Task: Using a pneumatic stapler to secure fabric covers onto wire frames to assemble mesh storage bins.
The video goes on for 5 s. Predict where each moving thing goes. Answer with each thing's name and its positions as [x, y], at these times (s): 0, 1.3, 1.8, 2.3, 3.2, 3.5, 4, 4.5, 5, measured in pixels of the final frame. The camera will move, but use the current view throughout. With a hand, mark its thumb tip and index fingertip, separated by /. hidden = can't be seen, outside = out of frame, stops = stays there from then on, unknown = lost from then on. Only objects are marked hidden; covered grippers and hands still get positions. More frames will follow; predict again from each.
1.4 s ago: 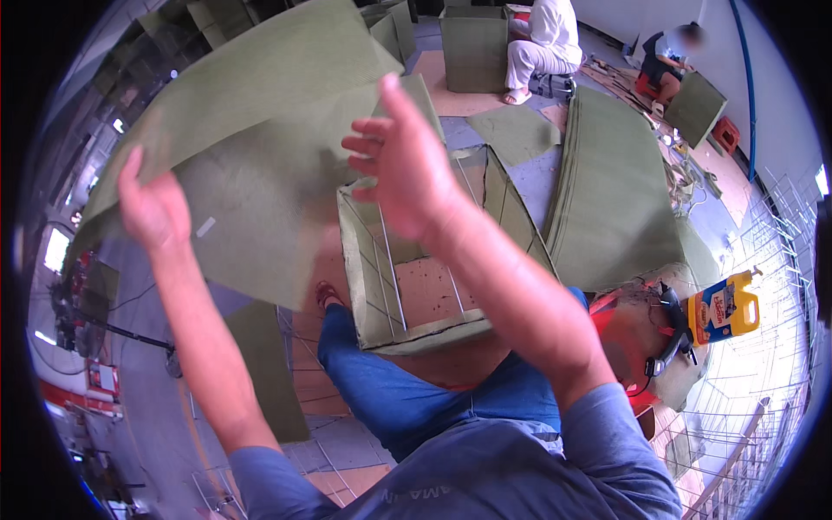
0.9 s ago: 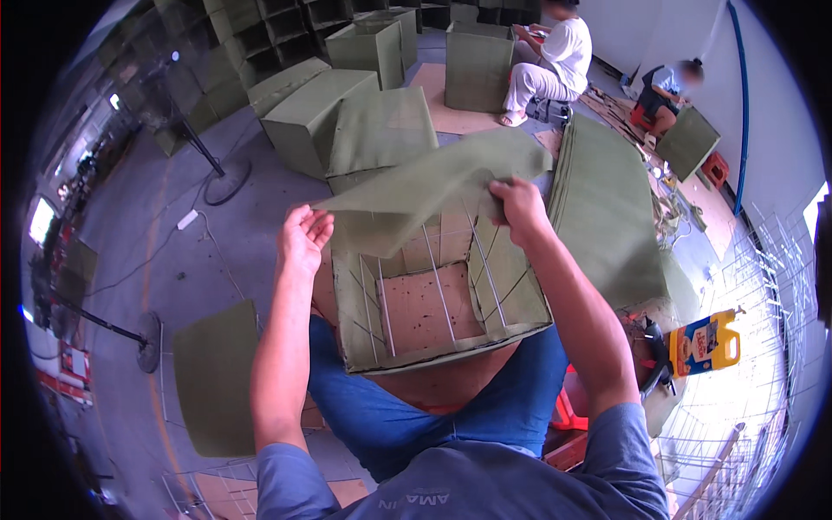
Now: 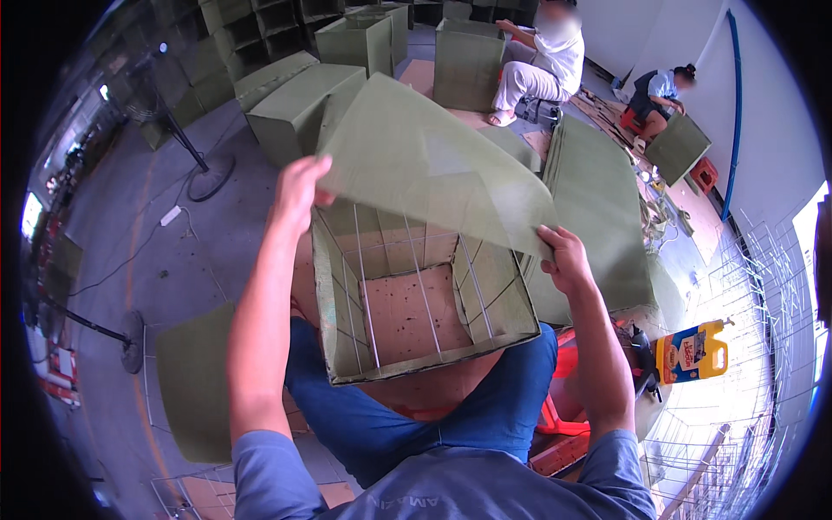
green fabric sheet: [429, 162] [417, 274] [428, 275] [421, 275] [422, 272] [427, 273] [420, 275] stops
left hand: [327, 162]/[331, 167] [331, 365]/[320, 382] [329, 366]/[320, 382] [326, 367]/[322, 384] [359, 348]/[333, 316] [354, 348]/[329, 317] [352, 347]/[322, 319] [335, 349]/[308, 323] [252, 310]/[273, 294]
right hand: [541, 225]/[536, 232] [541, 294]/[545, 304] [541, 293]/[546, 303] [539, 292]/[544, 302] [334, 344]/[352, 295] [378, 341]/[403, 291] [472, 330]/[503, 294] [524, 312]/[554, 288] [577, 335]/[562, 327]

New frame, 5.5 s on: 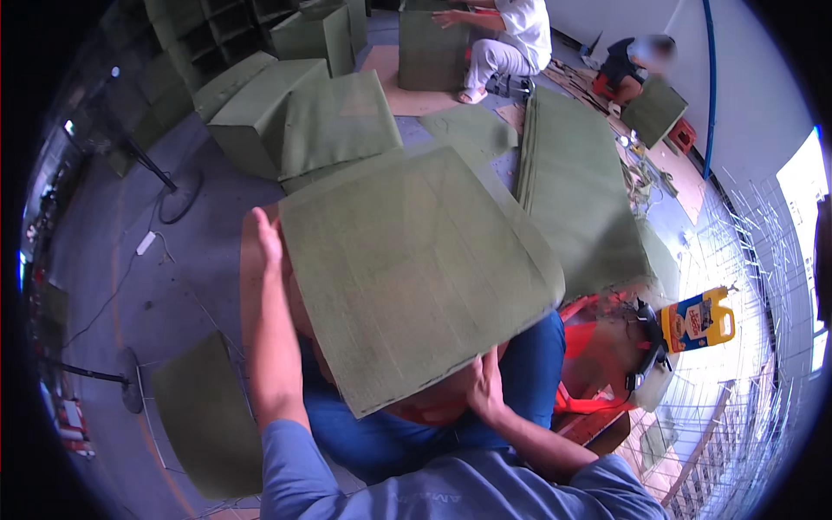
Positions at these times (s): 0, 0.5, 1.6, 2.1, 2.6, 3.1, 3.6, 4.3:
green fabric sheet: [413, 270] [399, 258] [414, 263] [406, 265] [405, 264] [405, 263] [408, 262] [412, 260]
black cordless glue gun: [651, 334] [651, 334] [633, 315] [452, 404] [442, 400] [453, 399] [452, 398] [511, 382]
left hand: [255, 210]/[293, 209] [320, 373]/[307, 359] [329, 377]/[339, 365] [339, 376]/[339, 367] [339, 376]/[337, 367] [335, 371]/[335, 363] stops
right hand: [473, 356]/[488, 329] [519, 214]/[491, 222] [626, 363]/[617, 331] [459, 456]/[432, 422] [446, 450]/[425, 422] [455, 448]/[439, 426] [452, 448]/[440, 429] [502, 433]/[497, 414]

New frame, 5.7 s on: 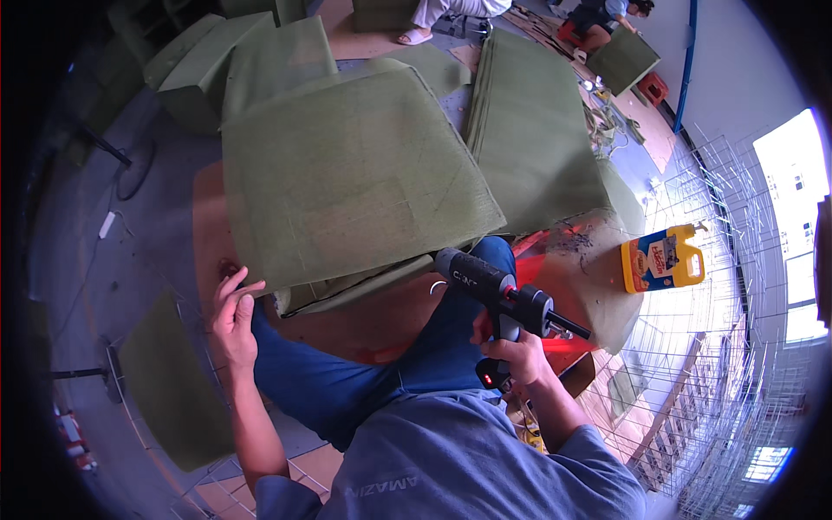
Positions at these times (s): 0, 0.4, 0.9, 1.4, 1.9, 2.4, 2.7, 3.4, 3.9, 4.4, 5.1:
black cordless glue gun: [501, 294] [525, 282] [552, 272] [556, 270] [591, 254] [611, 275] stops
left hand: [248, 296]/[256, 286] [242, 289]/[252, 282] [234, 285]/[239, 273] [232, 282]/[239, 271] [232, 297]/[241, 281] [271, 317]/[275, 326] [269, 319]/[272, 330] [306, 253]/[278, 227] [311, 256]/[273, 230] [281, 270]/[243, 254] [243, 294]/[248, 278]
right hand: [484, 350]/[478, 324] [504, 337]/[502, 315] [530, 321]/[523, 293] [533, 316]/[527, 302] [576, 296]/[563, 277] [616, 292]/[606, 299] [605, 243]/[629, 233] [308, 243]/[341, 189] [403, 201]/[444, 158] [439, 183]/[484, 150] [513, 175]/[494, 177]

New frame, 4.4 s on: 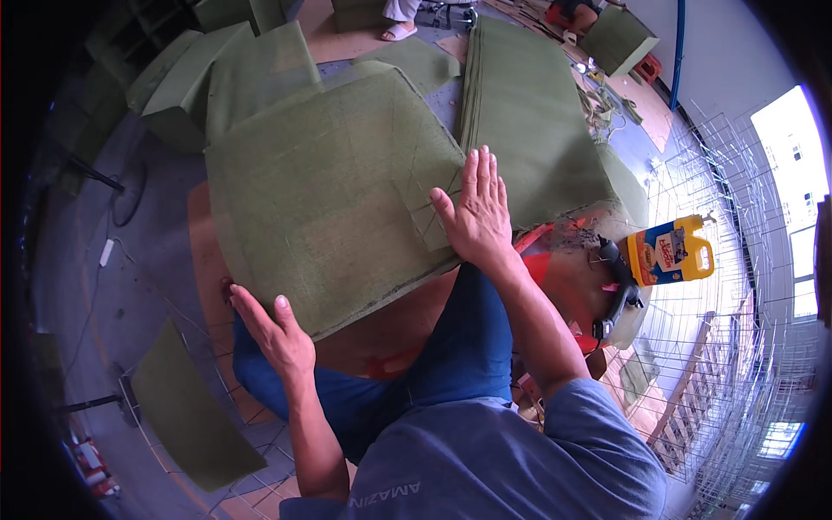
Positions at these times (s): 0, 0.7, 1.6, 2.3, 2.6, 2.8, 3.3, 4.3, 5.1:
green fabric sheet: [338, 201] [343, 206] [343, 201] [320, 204] [346, 210] [346, 213] [347, 221] [312, 217] [317, 215]
black cordless glue gun: [620, 276] [620, 276] [620, 276] [620, 276] [620, 276] [620, 276] [615, 271] [341, 345] [346, 348]
left hand: [278, 299]/[239, 285] [244, 325]/[248, 305] [204, 153]/[236, 142] [249, 337]/[247, 318] [277, 338]/[270, 322] [272, 356]/[254, 337] [254, 353]/[254, 325] [252, 301]/[265, 297] [251, 300]/[266, 299]
right hand: [434, 193]/[479, 153] [512, 177]/[491, 178] [405, 328]/[414, 292] [471, 149]/[432, 146] [508, 214]/[476, 205] [537, 261]/[536, 248] [605, 303]/[605, 306] [380, 405]/[347, 365] [386, 406]/[355, 369]

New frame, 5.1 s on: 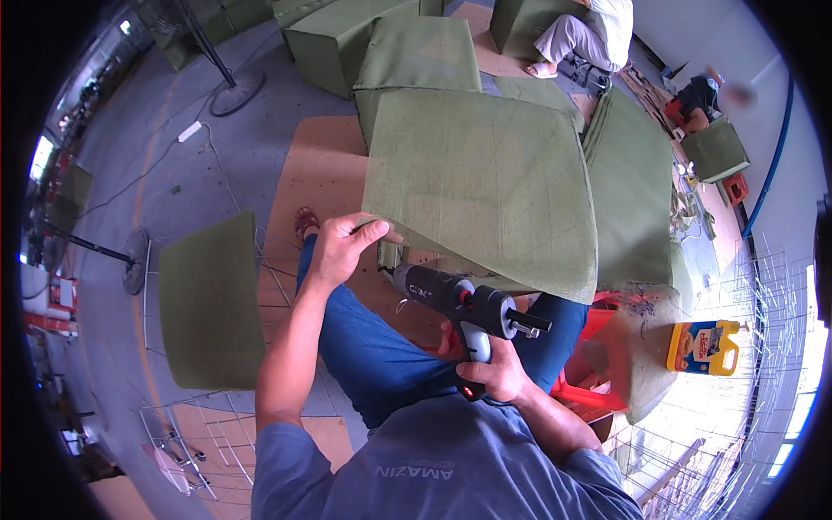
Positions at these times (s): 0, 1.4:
black cordless glue gun: [463, 300] [561, 329]
left hand: [384, 224]/[391, 232] [370, 212]/[379, 219]
right hand: [459, 371]/[445, 328] [531, 390]/[531, 343]

